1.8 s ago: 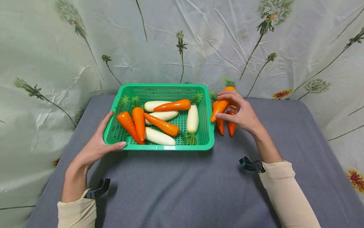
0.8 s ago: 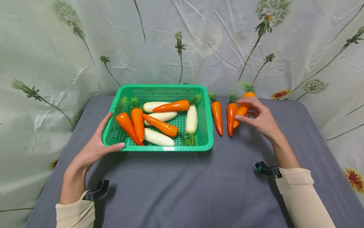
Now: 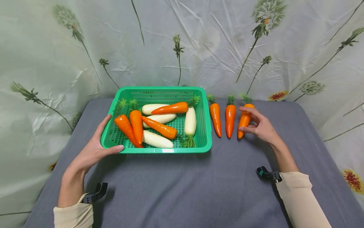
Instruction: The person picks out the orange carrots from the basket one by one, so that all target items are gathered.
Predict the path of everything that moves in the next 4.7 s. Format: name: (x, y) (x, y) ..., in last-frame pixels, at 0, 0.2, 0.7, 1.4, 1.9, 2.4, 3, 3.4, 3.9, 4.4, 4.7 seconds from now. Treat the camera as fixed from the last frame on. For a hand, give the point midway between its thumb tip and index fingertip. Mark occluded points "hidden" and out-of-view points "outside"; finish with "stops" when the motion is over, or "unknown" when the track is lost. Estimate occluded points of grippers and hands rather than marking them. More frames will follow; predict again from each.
orange toy carrot: (245, 119) (245, 121) (244, 121) (239, 121) (235, 120) (232, 120) (236, 120) stops
orange toy carrot: (230, 120) (230, 120) (230, 120) (230, 120) (225, 119) (223, 119) (227, 120) stops
right hand: (238, 119) (238, 122) (236, 122) (241, 122) (238, 121) (236, 122) (239, 120) (240, 118) (229, 114) (218, 111) (210, 113)

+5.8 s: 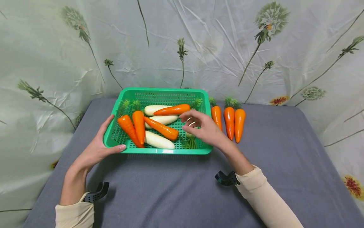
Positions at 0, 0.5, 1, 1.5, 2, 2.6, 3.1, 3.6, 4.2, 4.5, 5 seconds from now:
orange toy carrot: (139, 126) (139, 126) (139, 126) (139, 126) (139, 126) (139, 126) (137, 125) (139, 120) (144, 114) (147, 112) (160, 106)
right hand: (179, 123) (164, 128) (155, 128) (147, 130) (142, 131) (136, 131) (132, 130) (133, 127) (140, 123) (143, 121) (155, 115)

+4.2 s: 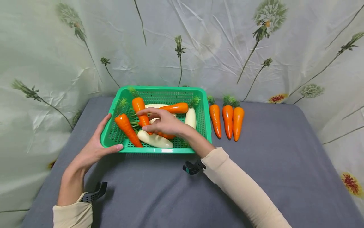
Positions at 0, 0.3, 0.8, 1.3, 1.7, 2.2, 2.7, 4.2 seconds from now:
orange toy carrot: (142, 113) (145, 111) (157, 104) (171, 103) (182, 102) (193, 101) (209, 101) (238, 112)
right hand: (137, 122) (141, 120) (153, 114) (168, 111) (179, 109) (190, 109) (207, 107) (236, 117)

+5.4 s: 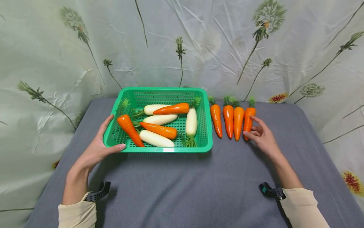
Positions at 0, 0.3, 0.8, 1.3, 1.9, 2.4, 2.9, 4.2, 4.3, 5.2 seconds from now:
right hand: (247, 124) (246, 125) (246, 126) (246, 127) (245, 125) (232, 121) (216, 117) (173, 116) (172, 116) (151, 122)

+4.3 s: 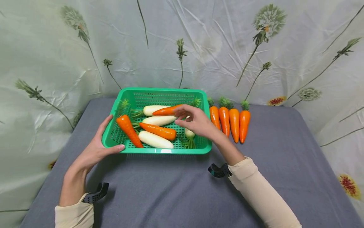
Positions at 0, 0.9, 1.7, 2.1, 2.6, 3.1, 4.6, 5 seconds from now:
orange toy carrot: (128, 129) (128, 129) (128, 129) (128, 129) (128, 129) (133, 126) (157, 113) (167, 109)
right hand: (172, 117) (151, 123) (140, 129) (135, 129) (129, 133) (127, 130) (150, 117) (160, 113)

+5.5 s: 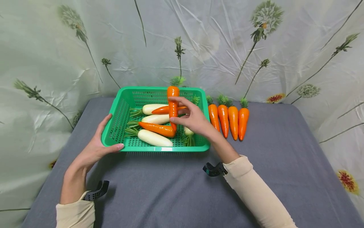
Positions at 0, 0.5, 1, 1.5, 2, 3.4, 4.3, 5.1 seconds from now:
orange toy carrot: (173, 106) (184, 106) (192, 104) (200, 104) (208, 103) (239, 112) (252, 119) (252, 123)
right hand: (167, 109) (179, 108) (189, 106) (197, 106) (206, 105) (237, 114) (250, 121) (251, 123)

